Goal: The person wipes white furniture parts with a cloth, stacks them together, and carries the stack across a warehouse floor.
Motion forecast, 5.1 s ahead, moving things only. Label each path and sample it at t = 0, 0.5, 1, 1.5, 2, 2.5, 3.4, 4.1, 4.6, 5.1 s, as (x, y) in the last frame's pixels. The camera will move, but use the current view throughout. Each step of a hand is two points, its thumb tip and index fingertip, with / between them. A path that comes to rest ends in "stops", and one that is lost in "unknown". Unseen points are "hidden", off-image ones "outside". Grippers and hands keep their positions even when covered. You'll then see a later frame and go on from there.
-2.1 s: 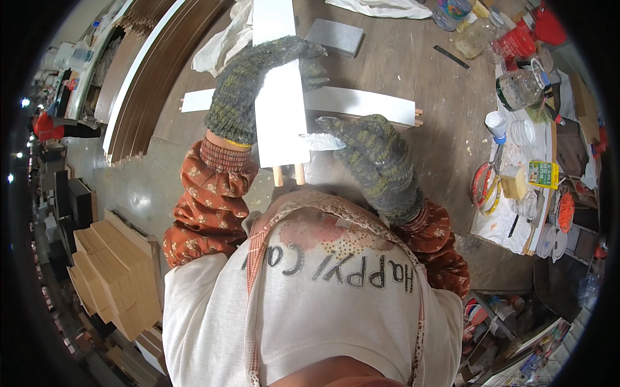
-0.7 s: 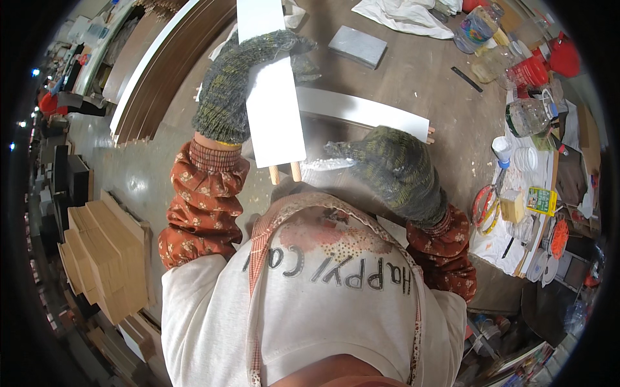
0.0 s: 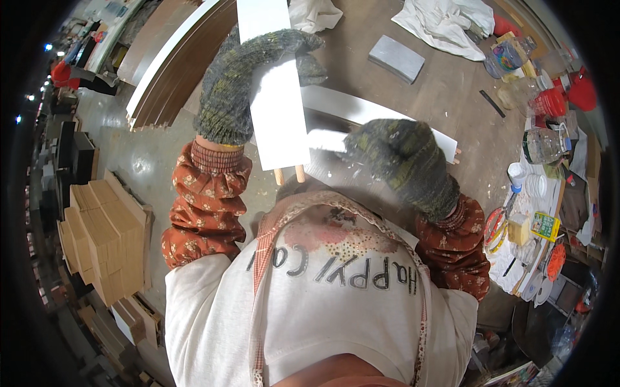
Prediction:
white slat with dowels (first): (274, 77) (250, 74) (239, 8) (181, 18) (134, 82) (172, 65) (183, 22) outside (376, 83) (377, 95)
metal scraper blade: (330, 141) (306, 125) (497, 192) hidden hidden hidden hidden hidden hidden hidden
off-white wiping cloth: (312, 14) (312, 14) (312, 14) (312, 14) (312, 14) (268, 25) (333, 51) (296, 51) stops
left hand: (276, 54)/(296, 42) (253, 45)/(275, 35) (259, 39)/(281, 30) (224, 17)/outside (165, 72)/(170, 60) (208, 64)/(203, 53) (206, 35)/(227, 15) (349, 73)/(355, 51) (355, 112)/(362, 108) (375, 114)/(388, 117)
right hand: (362, 155)/(350, 147) (329, 141)/(325, 130) (492, 218)/(491, 205) (533, 251)/(544, 255) (351, 31)/outside (303, 26)/(298, 9) (377, 70)/(377, 56) (532, 276)/(540, 274) (526, 274)/(530, 276) (479, 248)/(486, 223)

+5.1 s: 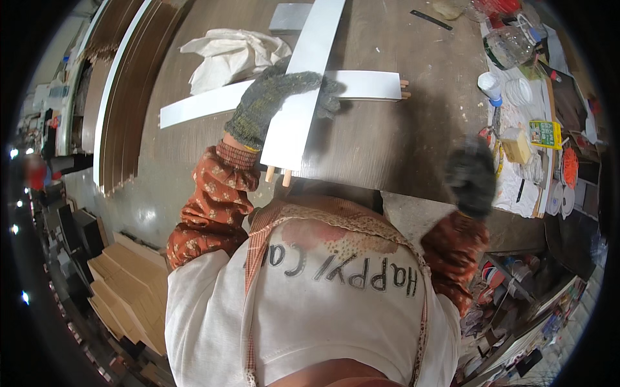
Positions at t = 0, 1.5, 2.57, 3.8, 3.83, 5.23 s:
white slat with dowels (first): (308, 63) (302, 71) (307, 69) (302, 42) (299, 42) (84, 137)
metal scraper blade: hidden (325, 152) (340, 154) (399, 118) (401, 117) (284, 8)
left hand: (311, 80)/(328, 78) (311, 73)/(326, 76) (317, 76)/(333, 72) (303, 105)/(266, 60) (299, 106)/(265, 61) (76, 167)/(100, 129)
right hand: (475, 171)/(473, 143) (357, 165)/(345, 154) (376, 169)/(364, 152) (415, 140)/(411, 130) (416, 139)/(411, 129) (290, 38)/(285, 21)

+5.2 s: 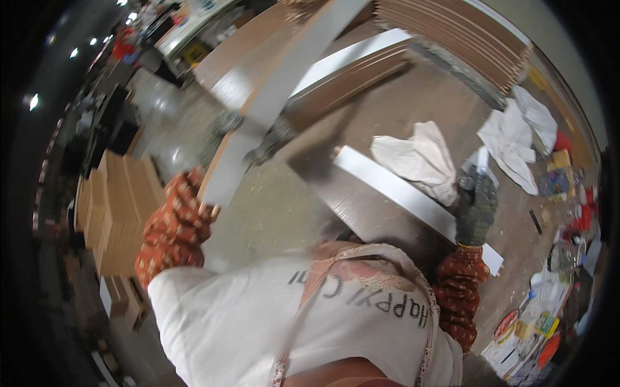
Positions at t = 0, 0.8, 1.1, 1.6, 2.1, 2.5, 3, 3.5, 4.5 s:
white slat with dowels (first): (274, 92) (362, 109) (372, 121) (424, 131) (408, 132) (383, 157) (358, 146) (382, 99) (406, 127)
metal scraper blade: (482, 163) (313, 113) (536, 93) (382, 118) (323, 141) (426, 38) (522, 193) (535, 272) hidden
left hand: (243, 112)/(290, 102) (302, 114)/(355, 136) (295, 143)/(344, 162) (329, 152)/(374, 179) (332, 154)/(376, 186) (301, 166)/(345, 194) (288, 166)/(329, 191) (306, 122)/(343, 145) (335, 205)/(381, 173)
right hand: (469, 187)/(476, 173) (384, 137)/(361, 114) (519, 118)/(513, 99) (412, 173)/(402, 144) (352, 166)/(343, 156) (407, 70)/(404, 53) (433, 76)/(440, 52) (510, 272)/(519, 272) (515, 246)/(526, 228)

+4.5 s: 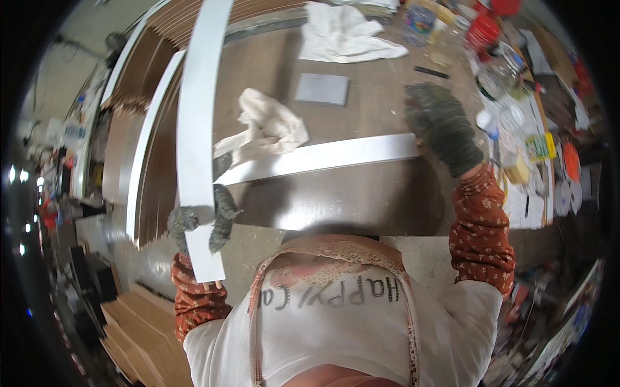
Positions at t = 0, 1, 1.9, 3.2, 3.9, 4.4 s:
white slat with dowels (first): (196, 131) (214, 148) (202, 150) (171, 121) (156, 131) (156, 131)
off-white wiping cloth: (263, 129) (263, 129) (263, 129) (314, 100) (334, 137) (367, 151)
gray sanding sponge: (322, 89) (237, 116) (330, 81) (368, 75) stops
left hand: (186, 218)/(222, 169) (198, 201)/(240, 166) (204, 213)/(226, 181) (167, 197)/(144, 165) (166, 178)/(143, 147) (269, 180)/(264, 152)
right hand: (409, 113)/(405, 90) (241, 140)/(217, 112) (317, 104)/(311, 64) (327, 84)/(321, 71) (334, 122)/(329, 110) (366, 150)/(363, 133)

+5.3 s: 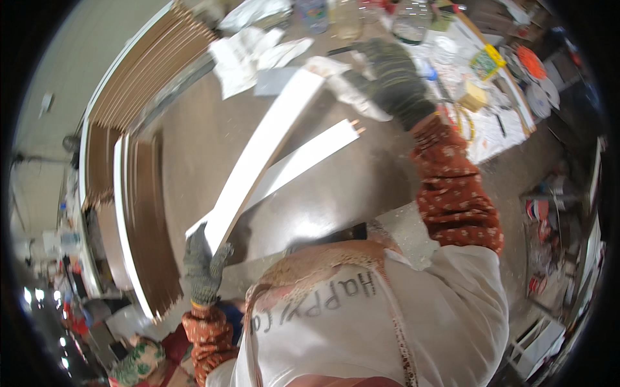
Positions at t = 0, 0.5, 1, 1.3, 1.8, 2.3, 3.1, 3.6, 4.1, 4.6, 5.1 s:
white slat with dowels (second): (257, 155) (284, 166) (275, 162) (280, 155) (280, 154) (268, 152) (349, 130) (406, 161) (365, 209) (344, 200) (372, 210)
metal scraper blade: hidden hidden hidden (385, 131) (350, 132) (334, 122) (416, 137) (439, 189) (410, 206) (387, 160) (405, 181)
left hand: (222, 247)/(205, 227) (243, 250)/(224, 229) (235, 230)/(216, 200) (287, 173)/(262, 145) (280, 183)/(251, 151) (269, 186)/(236, 156) (316, 161)/(308, 111) (363, 173)/(371, 136) (350, 225)/(339, 191) (344, 204)/(324, 192) (365, 223)/(341, 204)
right hand: (343, 75)/(350, 50) (494, 95)/(500, 85) (522, 101)/(518, 90) (413, 140)/(402, 135) (380, 133)/(366, 135) (369, 122)/(355, 120) (439, 151)/(431, 144) (442, 204)/(435, 200) (427, 211)/(420, 209) (393, 162)/(391, 159) (418, 179)/(411, 181)

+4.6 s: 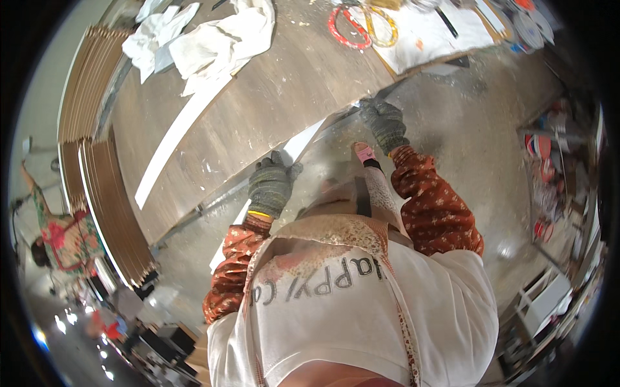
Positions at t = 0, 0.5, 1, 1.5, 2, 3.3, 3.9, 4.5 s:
white slat with dowels (second): (281, 164) (302, 184) (282, 179) (282, 179) (260, 215) (242, 151) (260, 131) (252, 161)
metal scraper blade: (356, 105) (377, 130) (348, 130) (337, 120) (340, 109) (309, 167) (345, 165) (343, 146)
left hand: (299, 168)/(274, 156) (322, 190)/(292, 169) (300, 193)/(261, 171) (300, 194)/(265, 173) (302, 197)/(259, 163) (213, 228)/(182, 215) (209, 228)/(187, 200) (223, 266)/(212, 237)
right hand: (363, 107)/(364, 104) (396, 126)/(387, 129) (372, 147)/(366, 132) (366, 122)/(361, 122) (395, 122)/(373, 105) (351, 173)/(335, 165) (383, 182)/(367, 172) (382, 155)/(363, 156)

